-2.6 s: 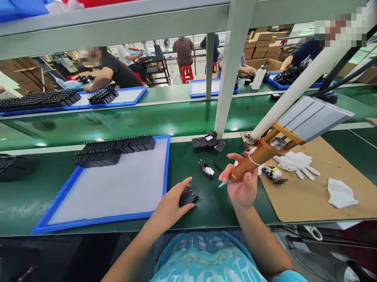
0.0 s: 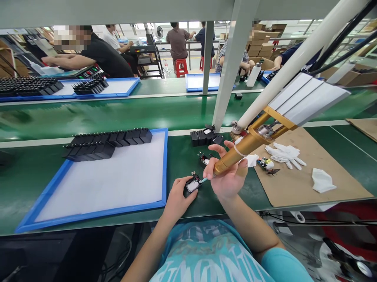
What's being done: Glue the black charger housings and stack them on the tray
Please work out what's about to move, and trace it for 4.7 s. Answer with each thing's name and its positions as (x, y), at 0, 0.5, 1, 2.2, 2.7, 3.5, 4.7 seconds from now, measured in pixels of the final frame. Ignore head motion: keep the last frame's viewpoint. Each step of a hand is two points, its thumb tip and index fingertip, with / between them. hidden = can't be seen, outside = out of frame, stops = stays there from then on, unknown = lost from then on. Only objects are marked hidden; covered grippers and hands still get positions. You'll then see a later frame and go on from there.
gold glue dispenser gun: (246, 146) (257, 141) stops
black charger housing: (193, 185) (195, 181) (197, 183) (153, 165) (105, 145) (117, 148) (117, 148)
black charger housing: hidden hidden (251, 112) (251, 112) hidden hidden (193, 186)
left hand: (195, 190)/(193, 177) (195, 182)/(200, 173) (198, 182)/(201, 177) (156, 162)/(151, 154) (128, 139)/(118, 130) unknown
right hand: (246, 157)/(227, 144) (257, 152)/(240, 142) (259, 153)/(242, 143) (258, 152)/(245, 142) (256, 152)/(243, 142) (251, 153)/(240, 146) (249, 156)/(236, 149)

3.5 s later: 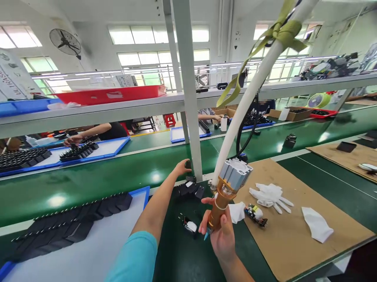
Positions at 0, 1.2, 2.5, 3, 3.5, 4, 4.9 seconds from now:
gold glue dispenser gun: (222, 201) (220, 204) (208, 215) (206, 216) (201, 220) (229, 198) (217, 160)
black charger housing: hidden (165, 280) (172, 280) (174, 273) (178, 274) (180, 270) (172, 276)
black tweezers: (191, 227) (191, 227) (191, 227) (191, 227) (191, 227) (191, 227) (204, 222)
right hand: (223, 213)/(213, 205) (219, 219)/(207, 212) (212, 229)/(194, 221) (207, 231)/(191, 209) (206, 235)/(188, 219) (228, 215)/(227, 201) (213, 224)/(211, 220)

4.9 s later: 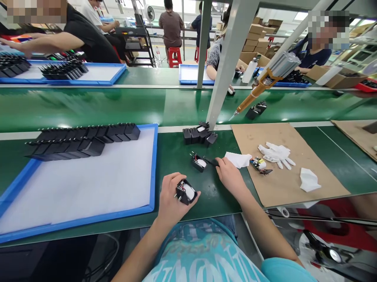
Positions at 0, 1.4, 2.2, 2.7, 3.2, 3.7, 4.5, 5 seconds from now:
black charger housing: (186, 192) (187, 193) (185, 189) (182, 187) (184, 186) (190, 184) (176, 184) (174, 182)
black charger housing: (252, 114) (252, 114) (252, 114) (252, 114) (252, 114) (216, 115) (181, 117) (166, 138)
black charger housing: (260, 108) (260, 108) (260, 108) (260, 108) (260, 108) (260, 108) (184, 111) (182, 124)
black tweezers: (211, 162) (219, 201) (228, 189) (217, 174) (215, 176) (212, 182) stops
left hand: (196, 191)/(186, 178) (194, 190)/(186, 179) (193, 196)/(188, 174) (184, 187)/(185, 173) (184, 186)/(184, 172) (194, 184)/(193, 174) (177, 181)/(181, 170) (181, 181)/(182, 174)
right hand: (219, 166)/(215, 163) (210, 200)/(203, 197) (219, 190)/(216, 188) (215, 175)/(212, 176) (215, 176)/(215, 164) (186, 118)/(187, 112) (180, 111)/(182, 109) (165, 142)/(164, 132)

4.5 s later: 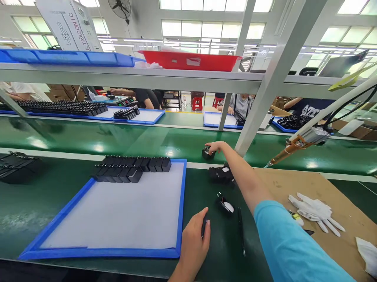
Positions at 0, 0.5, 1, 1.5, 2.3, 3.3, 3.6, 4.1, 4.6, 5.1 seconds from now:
gold glue dispenser gun: (293, 146) (293, 146) (293, 146) (293, 146) (296, 156) hidden hidden hidden hidden hidden
black charger housing: (204, 226) (200, 223) (190, 228) (181, 214) (144, 175) stops
black charger housing: (206, 154) (194, 173) (202, 183) (202, 183) (198, 179) (218, 237) (214, 234) (217, 238) (218, 237) (214, 232)
black charger housing: (210, 150) (209, 163) (207, 177) stops
left hand: (206, 222)/(210, 210) (208, 224)/(209, 215) (183, 212)/(191, 209) (178, 201)/(179, 196) (201, 185)/(194, 168) (211, 236)/(211, 224) (219, 240)/(214, 225) (223, 244)/(217, 231) (223, 242)/(219, 225) (217, 239)/(214, 223)
right hand: (207, 150)/(208, 148) (193, 177)/(193, 168) (215, 176)/(212, 165) unknown

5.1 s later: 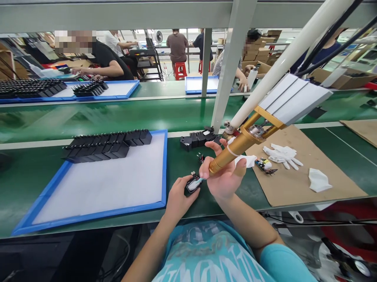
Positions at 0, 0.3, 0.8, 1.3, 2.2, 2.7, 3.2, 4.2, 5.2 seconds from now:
gold glue dispenser gun: hidden (263, 135) (289, 121) (286, 121) (261, 124) (267, 120) (272, 118) (277, 121) hidden
black charger housing: (193, 184) (191, 182) (197, 184) (198, 186) (181, 183) (122, 147) (131, 148) stops
black charger housing: (186, 143) (186, 143) (186, 143) (186, 143) (186, 143) (186, 143) (186, 142) (193, 180) (194, 184)
left hand: (197, 188)/(194, 178) (196, 183)/(194, 172) (196, 186)/(199, 171) (200, 186)/(202, 177) (175, 176)/(180, 169) (134, 147)/(129, 139) (190, 148)/(183, 131) (185, 179)/(188, 173) (199, 187)/(194, 179)
right hand: (244, 155)/(221, 145) (251, 151)/(233, 142) (253, 150)/(237, 144) (255, 150)/(240, 145) (257, 149)/(245, 139) (254, 150)/(244, 139) (252, 150)/(244, 140) (246, 150)/(238, 142) (240, 153)/(226, 142)

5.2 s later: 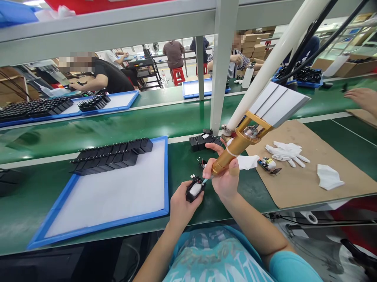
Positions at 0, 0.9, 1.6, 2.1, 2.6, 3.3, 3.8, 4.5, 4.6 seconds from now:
gold glue dispenser gun: (237, 146) (228, 147) (242, 144) (244, 143) (246, 142) (251, 141) stops
black charger housing: (195, 190) (197, 188) (195, 185) (202, 188) (202, 187) (180, 194) (182, 191) (192, 179) (194, 184)
left hand: (201, 192)/(195, 184) (203, 190)/(197, 182) (198, 186)/(201, 176) (201, 189)/(205, 178) (204, 188)/(205, 181) (172, 179)/(182, 177) (177, 184)/(181, 176) (195, 182)/(191, 177) (195, 184)/(191, 178)
right hand: (235, 157)/(221, 146) (233, 160)/(215, 147) (246, 154)/(229, 146) (246, 153)/(232, 146) (249, 152)/(235, 145) (252, 152)/(239, 142) (252, 152)/(239, 142) (251, 152)/(240, 146) (250, 152)/(239, 146)

